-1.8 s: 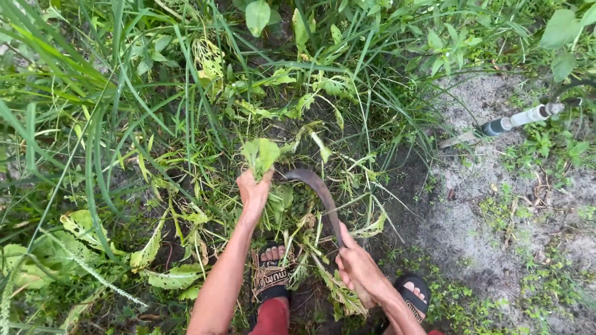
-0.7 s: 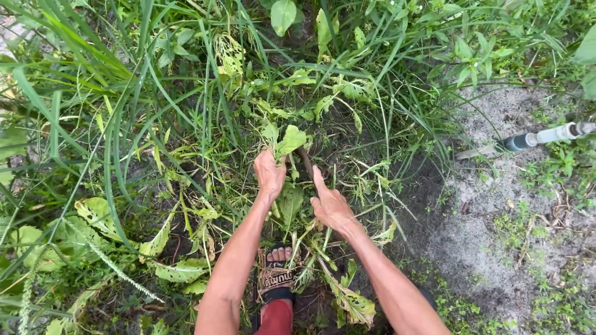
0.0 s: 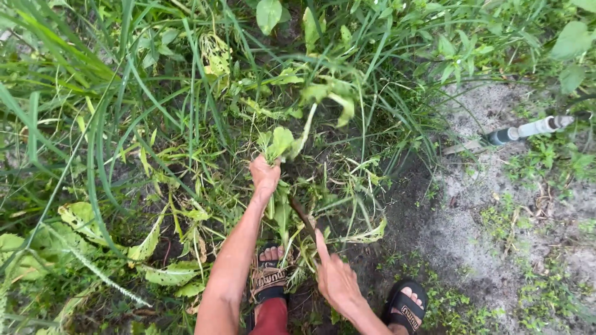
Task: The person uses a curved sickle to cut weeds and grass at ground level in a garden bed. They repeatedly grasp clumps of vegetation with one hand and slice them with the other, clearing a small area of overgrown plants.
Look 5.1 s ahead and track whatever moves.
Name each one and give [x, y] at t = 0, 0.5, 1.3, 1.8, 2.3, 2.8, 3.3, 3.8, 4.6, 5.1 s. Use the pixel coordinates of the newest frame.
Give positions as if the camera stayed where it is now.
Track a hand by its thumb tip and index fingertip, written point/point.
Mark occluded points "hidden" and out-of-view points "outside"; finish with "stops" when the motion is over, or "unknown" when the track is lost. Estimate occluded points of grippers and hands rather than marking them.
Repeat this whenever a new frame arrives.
curved sickle: [304, 218] [356, 179] [312, 158] [335, 203] [310, 198] [315, 183] [305, 181] [327, 175] [284, 178] [271, 179]
bunch of leafy green weeds: [277, 147] [239, 147] [283, 137] [287, 148] [253, 170] [238, 151] [223, 171] [252, 162] [221, 161] [224, 174]
left hand: [277, 160]/[273, 165] [253, 155]/[250, 147] [293, 146]/[288, 148] [290, 163]/[287, 155] [267, 174]/[264, 173] [248, 155]/[249, 153] [230, 179]/[231, 173] [266, 175]/[252, 171] [240, 179]/[226, 168] [221, 190]/[214, 187]
right hand: [323, 261]/[317, 226] [339, 199]/[346, 181] [319, 188]/[321, 158] [342, 252]/[347, 212] [320, 238]/[324, 205] [327, 219]/[329, 195] [309, 222]/[317, 194] [328, 224]/[334, 193] [299, 224]/[300, 194] [286, 222]/[288, 199]

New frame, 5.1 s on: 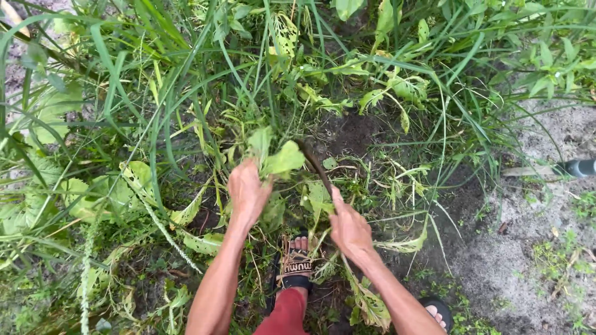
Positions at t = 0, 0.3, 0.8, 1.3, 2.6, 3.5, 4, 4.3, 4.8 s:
curved sickle: [319, 170] [303, 172] [281, 217] [336, 140] [308, 183] [304, 174] [296, 212] [356, 169] [300, 184]
bunch of leafy green weeds: [275, 158] [242, 167] [270, 163] [305, 141] [242, 166] [240, 157] [229, 152] [219, 143] [202, 139]
left hand: [270, 173]/[264, 169] [252, 175]/[242, 172] [273, 168]/[261, 162] [305, 151]/[294, 146] [259, 172]/[255, 173] [263, 164]/[229, 166] [244, 149]/[241, 160] [238, 138]/[239, 146] [220, 129]/[229, 135]
right hand: [329, 216]/[333, 192] [319, 214]/[317, 183] [289, 243]/[290, 211] [326, 177]/[341, 154] [311, 224]/[316, 199] [307, 225]/[314, 195] [310, 262]/[311, 232] [345, 231]/[346, 207] [321, 229]/[321, 223]

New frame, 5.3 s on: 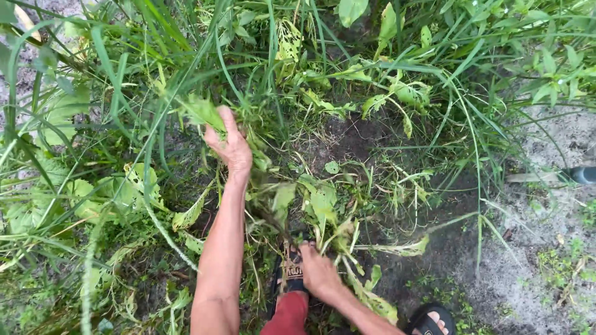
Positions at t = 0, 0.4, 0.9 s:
curved sickle: [287, 237] [352, 177] [321, 176]
bunch of leafy green weeds: [203, 114] [234, 130] [278, 185]
left hand: [224, 111]/[231, 113] [263, 144]/[253, 135] [267, 193]/[265, 185]
right hand: [307, 252]/[305, 245] [343, 229]/[344, 221] [322, 225]/[320, 216]

